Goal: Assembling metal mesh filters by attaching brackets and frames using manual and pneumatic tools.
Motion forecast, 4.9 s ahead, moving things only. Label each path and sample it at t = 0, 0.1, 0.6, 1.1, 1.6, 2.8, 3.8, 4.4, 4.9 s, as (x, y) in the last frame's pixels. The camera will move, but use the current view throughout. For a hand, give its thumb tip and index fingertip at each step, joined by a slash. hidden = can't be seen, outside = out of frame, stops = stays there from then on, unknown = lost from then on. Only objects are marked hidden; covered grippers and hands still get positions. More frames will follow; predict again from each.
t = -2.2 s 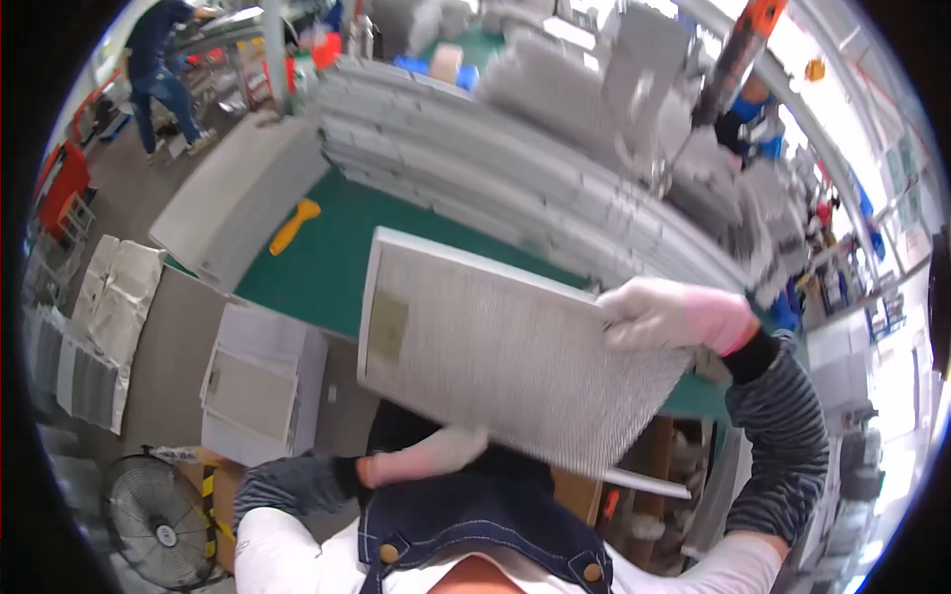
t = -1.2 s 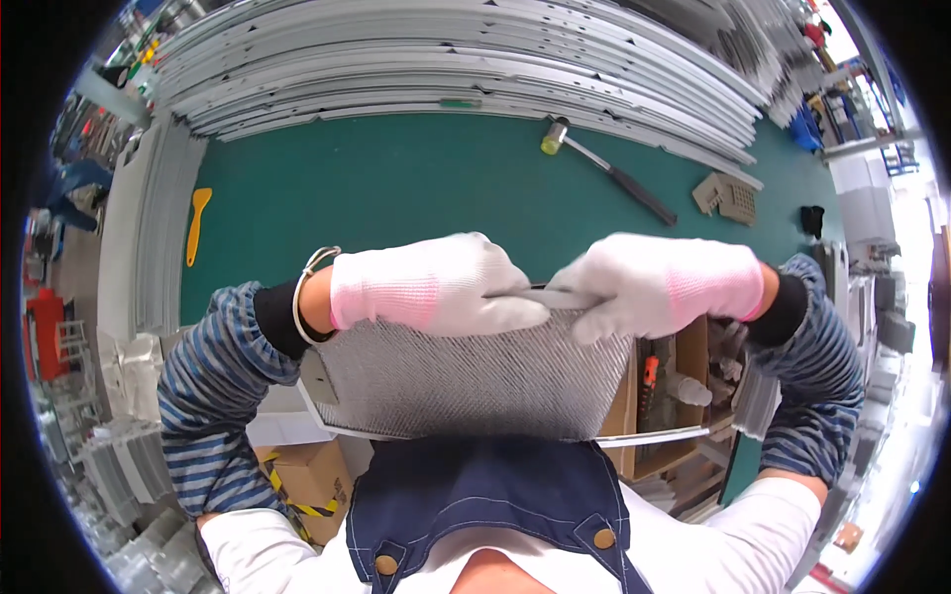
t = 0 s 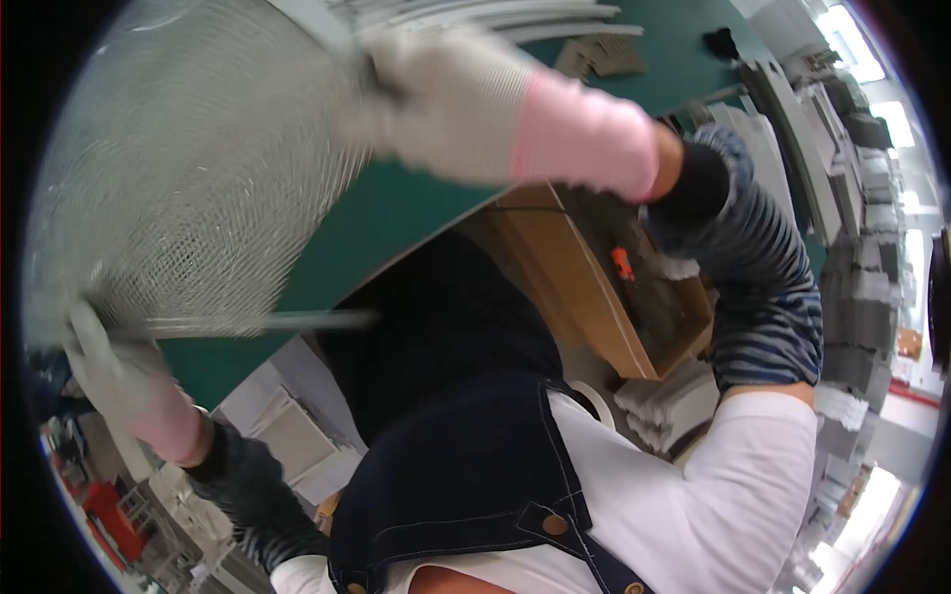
metal mesh filter with aluminum frame: (208, 178) (217, 197) (413, 330) (395, 353) (368, 367) (411, 279) (389, 299) (372, 316) (389, 318)
green-handled awl: (301, 121) (301, 121) (301, 121) (301, 121) (301, 121) hidden (276, 322) (246, 175) (246, 175)
left hand: (108, 300)/(105, 275) (129, 259)/(127, 236) (293, 343)/(280, 334) (287, 358)/(283, 344) (281, 371)/(286, 343) (282, 141)/(282, 120) (265, 320)/(266, 297) (297, 289)/(314, 289) (272, 357)/(272, 334)
right hand: (354, 152)/(397, 124) (397, 309)/(422, 257) (441, 252)/(445, 227) (343, 317)/(350, 296) (324, 350)/(319, 317) (314, 244)/(304, 226) (367, 243)/(356, 233) (328, 253)/(333, 252) (389, 323)/(336, 298)

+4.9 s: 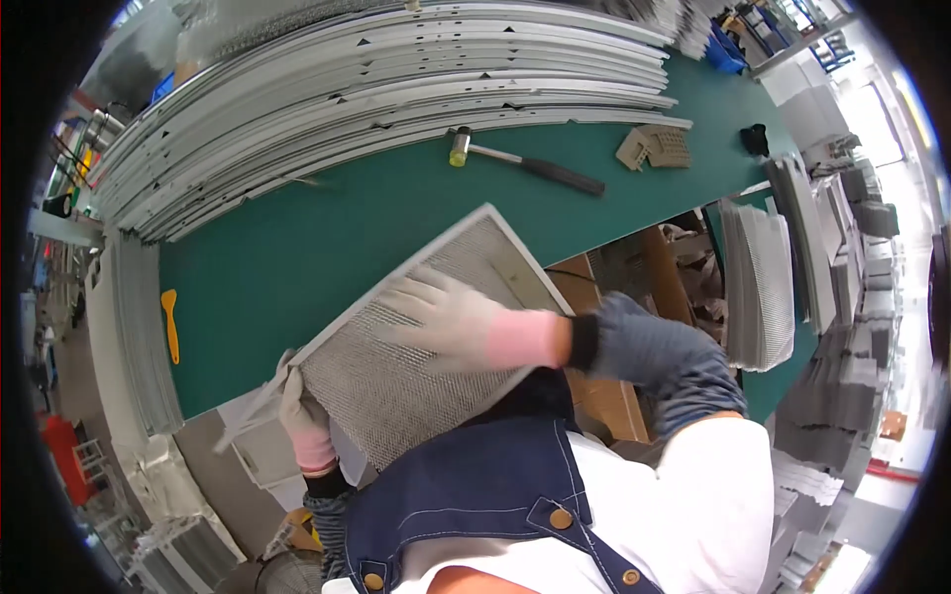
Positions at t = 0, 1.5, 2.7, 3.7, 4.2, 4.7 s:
metal mesh filter with aluminum frame: (423, 356) (350, 398) (331, 392) (342, 384) (352, 386) (318, 397)
left hand: (293, 369)/(294, 346) (224, 353)/(174, 217) (162, 286)/(193, 264) (212, 357)/(128, 248) (212, 353)/(196, 204) (202, 350)/(169, 213)
right hand: (429, 363)/(386, 331) (452, 155)/(368, 150) (389, 169)/(343, 174) (362, 149)/(322, 173) (425, 141)/(362, 129) (398, 154)/(341, 150)

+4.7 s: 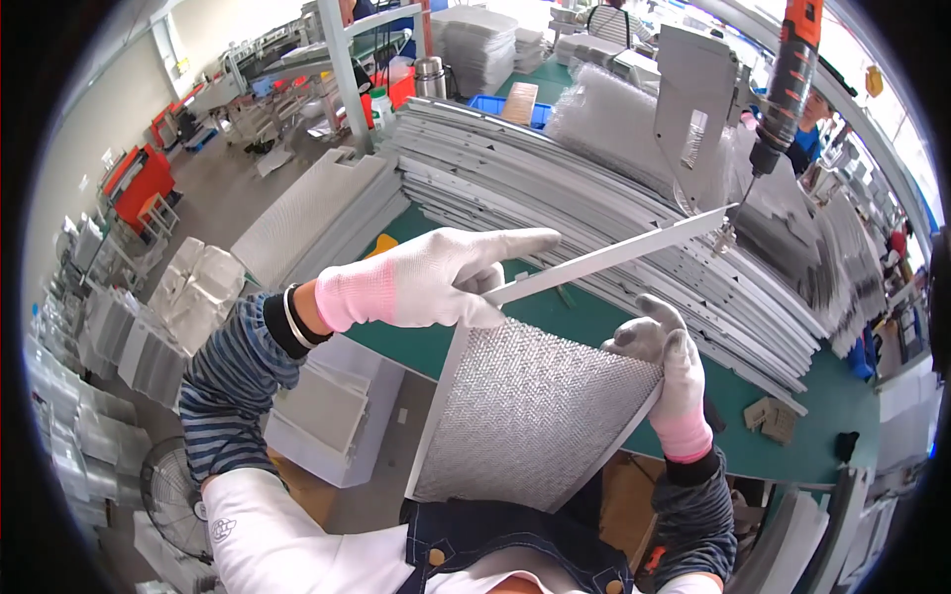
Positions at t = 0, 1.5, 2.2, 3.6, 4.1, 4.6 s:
metal mesh filter with aluminum frame: (528, 413) (544, 425) (510, 428) (546, 400) (570, 318) (504, 258)
mallet with black handle: (713, 417) (713, 417) (713, 417) (713, 417) (713, 417) (677, 369)
left hand: (488, 320)/(545, 235) (606, 385)/(603, 374) (585, 369)/(559, 359) (455, 456)/(449, 459) (590, 294)/(588, 249) (628, 364)/(632, 316)
right hand: (685, 333)/(638, 299) (629, 413)/(674, 373) (607, 367)/(620, 347) (667, 359)/(662, 337) (661, 353)/(663, 358) (665, 363)/(679, 346)

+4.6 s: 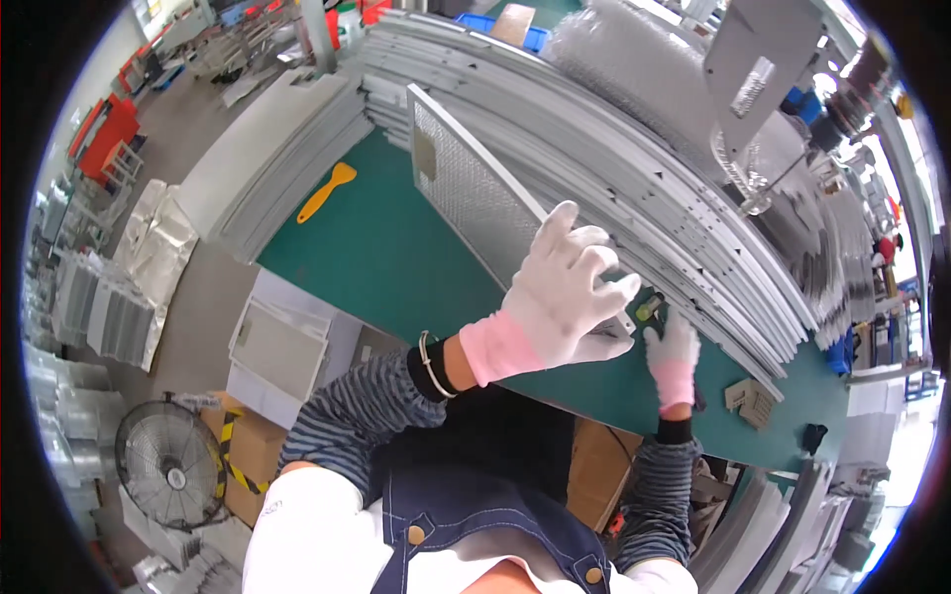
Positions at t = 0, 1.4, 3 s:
mallet with black handle: (664, 339) (677, 375) (677, 375)
orange and black power screwdriver with metal feeder: (850, 97) (850, 97) (801, 206)
left hand: (623, 343)/(637, 291) (624, 301)/(621, 281) (655, 302)/(656, 275)
right hand: (652, 329)/(668, 313) (795, 229)/(798, 225) (839, 97)/(852, 65)

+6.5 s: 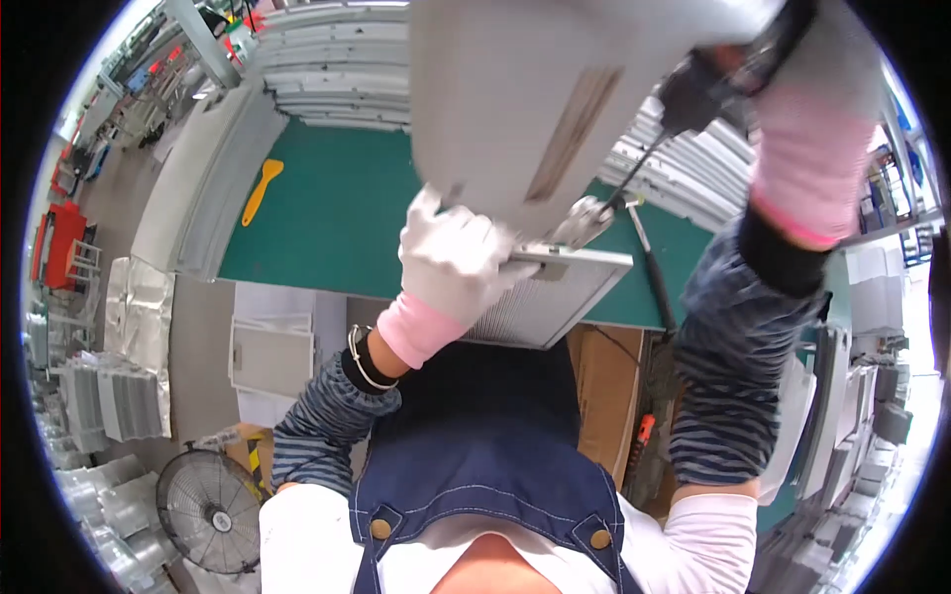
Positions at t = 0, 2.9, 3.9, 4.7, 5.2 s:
metal mesh filter with aluminum frame: (542, 297) (690, 292) (470, 269) (470, 240) (462, 245)
green-handled awl: hidden (447, 160) (469, 164) hidden hidden
left hand: (519, 266)/(512, 227) (497, 273)/(502, 264) (454, 152)/(464, 155) (537, 305)/(557, 303) (542, 308)/(558, 306)

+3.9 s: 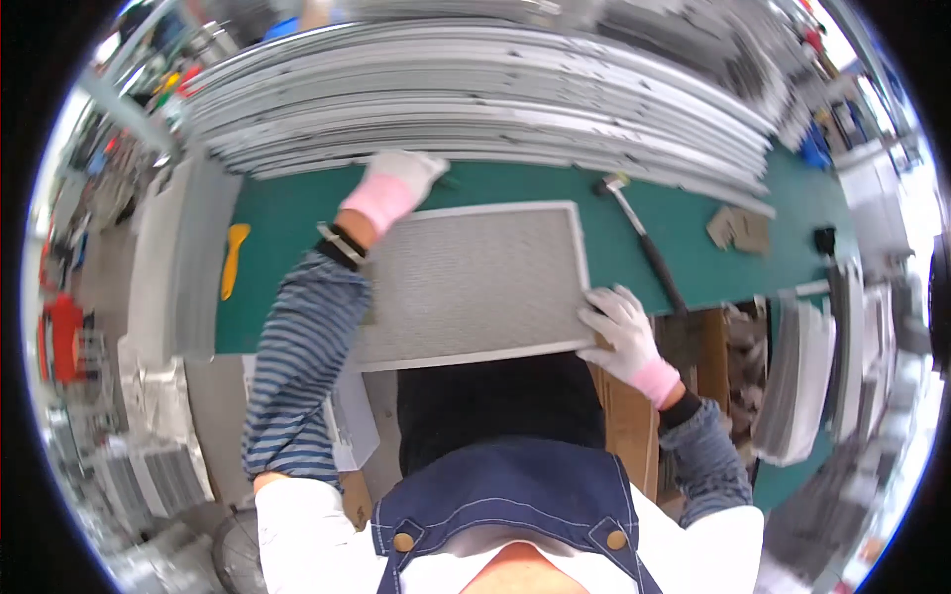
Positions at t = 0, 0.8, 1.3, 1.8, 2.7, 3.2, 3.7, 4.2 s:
metal mesh filter with aluminum frame: (468, 285) (464, 257) (455, 264) (463, 279) (705, 214) (587, 173) (275, 419) (245, 431)
green-handled awl: (443, 178) hidden hidden (353, 191) (259, 242) stops
unframed metal mesh sheet: (156, 252) (156, 252) (156, 252) (156, 252) (156, 252) (156, 252) (156, 252) (159, 276)
left hand: (424, 170)/(436, 169) (542, 319)/(563, 312) (548, 321)/(564, 314) (331, 217)/(350, 195) (535, 224)/(539, 222) (419, 291)/(410, 288) (295, 469)/(283, 460) (155, 221)/(147, 210)
right hand: (589, 352)/(586, 311) (592, 335)/(579, 290) (592, 338)/(580, 297) (587, 333)/(579, 289) (631, 302)/(633, 285) (613, 308)/(603, 273) (602, 241)/(593, 220) outside

